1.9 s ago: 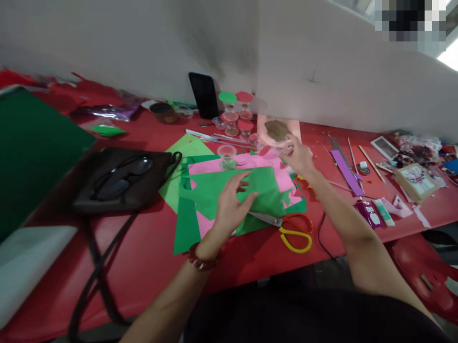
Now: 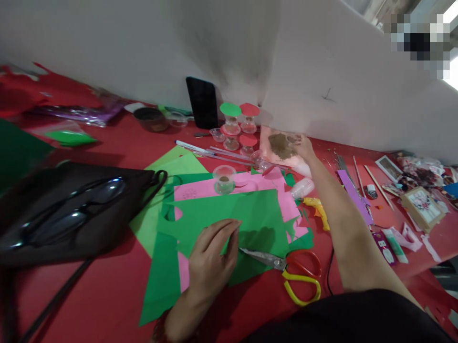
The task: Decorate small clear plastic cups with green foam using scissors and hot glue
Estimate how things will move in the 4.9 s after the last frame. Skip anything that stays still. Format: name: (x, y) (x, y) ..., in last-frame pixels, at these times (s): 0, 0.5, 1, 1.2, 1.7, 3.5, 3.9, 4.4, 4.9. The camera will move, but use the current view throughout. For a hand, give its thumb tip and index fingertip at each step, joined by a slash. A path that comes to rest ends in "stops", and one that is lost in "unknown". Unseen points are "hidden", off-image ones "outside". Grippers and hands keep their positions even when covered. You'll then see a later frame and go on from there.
small clear plastic cup: (293, 141) (290, 142) (290, 140) (293, 138) (310, 144) (287, 158) (298, 167) (287, 167) (287, 167)
left hand: (234, 228)/(242, 226) (233, 230)/(242, 227) (235, 231)/(243, 228) (235, 229)/(243, 228) (236, 228)/(243, 228) (227, 222)/(236, 218) (225, 217)/(227, 208) (225, 192)/(206, 176) unknown
right hand: (289, 146)/(292, 136) (290, 145)/(288, 142) (285, 145)/(286, 137) (286, 144)/(288, 136) (303, 147)/(307, 140) (281, 167)/(283, 149) (293, 172)/(293, 170) (305, 273)/(296, 256) (305, 275)/(293, 259)

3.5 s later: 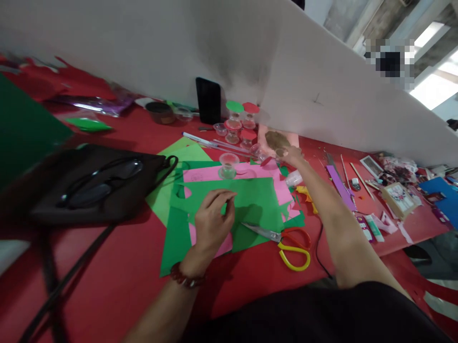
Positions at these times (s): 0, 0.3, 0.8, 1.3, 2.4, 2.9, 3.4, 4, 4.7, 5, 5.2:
small clear plastic cup: (281, 153) (291, 159) (281, 158) stops
hourglass of joined clear cups: (229, 166) (229, 166) (229, 166) hidden (232, 208) (221, 208) (209, 203) (205, 238) (209, 240) stops
scissors with yellow and red handles: (281, 238) (281, 238) (281, 238) (283, 241) (305, 243) (295, 226) (292, 222) stops
large green foam sheet: (240, 210) (240, 210) (240, 210) (240, 210) (240, 210) (240, 210) (240, 210) (240, 210) (239, 205) (241, 199) (244, 186)
left hand: (231, 198)/(238, 196) (228, 195)/(230, 188) (226, 178)/(210, 163) unknown
right hand: (276, 160)/(277, 145) (287, 162)/(286, 161) (297, 248)/(288, 234) (296, 250)/(286, 237) (299, 255)/(302, 231) (293, 233)/(298, 215) (304, 217)/(303, 213) (259, 237)/(255, 226) (258, 237)/(251, 224) (262, 230)/(252, 223) (266, 212)/(261, 212)

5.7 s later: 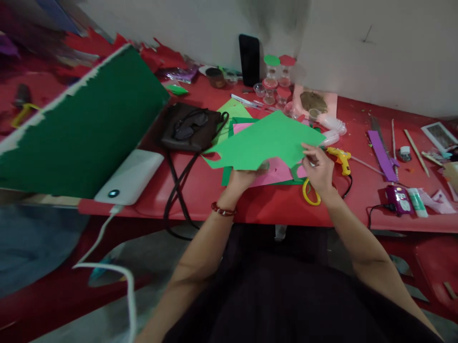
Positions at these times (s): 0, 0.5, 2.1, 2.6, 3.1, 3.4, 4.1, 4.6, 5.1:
hourglass of joined clear cups: (255, 171) (261, 164) stops
scissors with yellow and red handles: (311, 185) (311, 185) (314, 195) (310, 186) (309, 186) (310, 186) (301, 174) (295, 150) hidden
large green foam sheet: (268, 141) (270, 129) (281, 123) (286, 127) (292, 138) (295, 144) (279, 143) (283, 126) (275, 137)
right hand: (305, 157)/(300, 154) (309, 157)/(306, 152) (327, 229)/(309, 194) (317, 194)/(299, 189) (304, 195)/(298, 187) (314, 195)/(300, 187) (298, 171)/(293, 182) (287, 142)/(291, 157) unknown

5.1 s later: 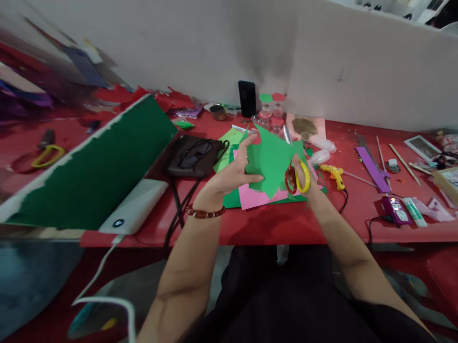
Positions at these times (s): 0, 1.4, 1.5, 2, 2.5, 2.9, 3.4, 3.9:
scissors with yellow and red handles: hidden (300, 203) (297, 202) (300, 203) (302, 199) (302, 193) (303, 187) hidden
large green foam sheet: (270, 160) (272, 149) (278, 155) (284, 160) (290, 165) stops
small green foam piece: hidden hidden hidden hidden hidden hidden (238, 154) (256, 173)
left hand: (263, 179)/(259, 136) (262, 160)/(250, 162) (277, 169)/(262, 170) (285, 177)/(267, 177) (290, 184)/(274, 183) (291, 186)/(280, 184) (248, 168)/(239, 171) (256, 180)/(248, 175)

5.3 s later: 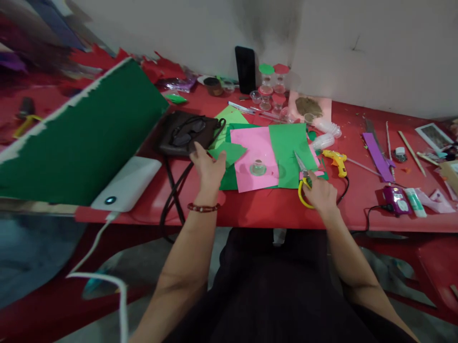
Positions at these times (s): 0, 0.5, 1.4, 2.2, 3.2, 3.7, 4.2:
hourglass of joined clear cups: (258, 168) (256, 167) (280, 164) (272, 157) (264, 148) (266, 151) (267, 151)
yellow hot glue gun: (336, 159) (336, 159) (336, 159) (335, 146) (300, 146) (295, 149) (295, 150)
left hand: (227, 153)/(216, 145) (263, 172)/(260, 166) (281, 176)/(278, 169) (278, 170)/(274, 162) (267, 158)/(263, 151) stops
right hand: (305, 184)/(307, 173) (304, 190)/(306, 178) (336, 168)/(340, 166) (323, 156)/(325, 157) (301, 157)/(294, 162) (297, 162)/(292, 172) (299, 160)/(295, 167)

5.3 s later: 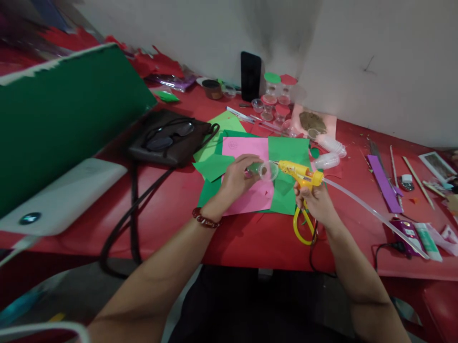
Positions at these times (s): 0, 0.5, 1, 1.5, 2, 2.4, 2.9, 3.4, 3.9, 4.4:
hourglass of joined clear cups: (264, 170) (264, 170) (263, 169) (262, 169) (261, 168) (259, 166) (258, 166) (258, 165) stops
left hand: (259, 174)/(263, 164) (258, 174)/(263, 164) (257, 174)/(262, 163) (259, 174)/(261, 162) (258, 173)/(259, 161) (258, 172)/(259, 161) (256, 172)/(257, 161) (257, 171)/(256, 160) stops

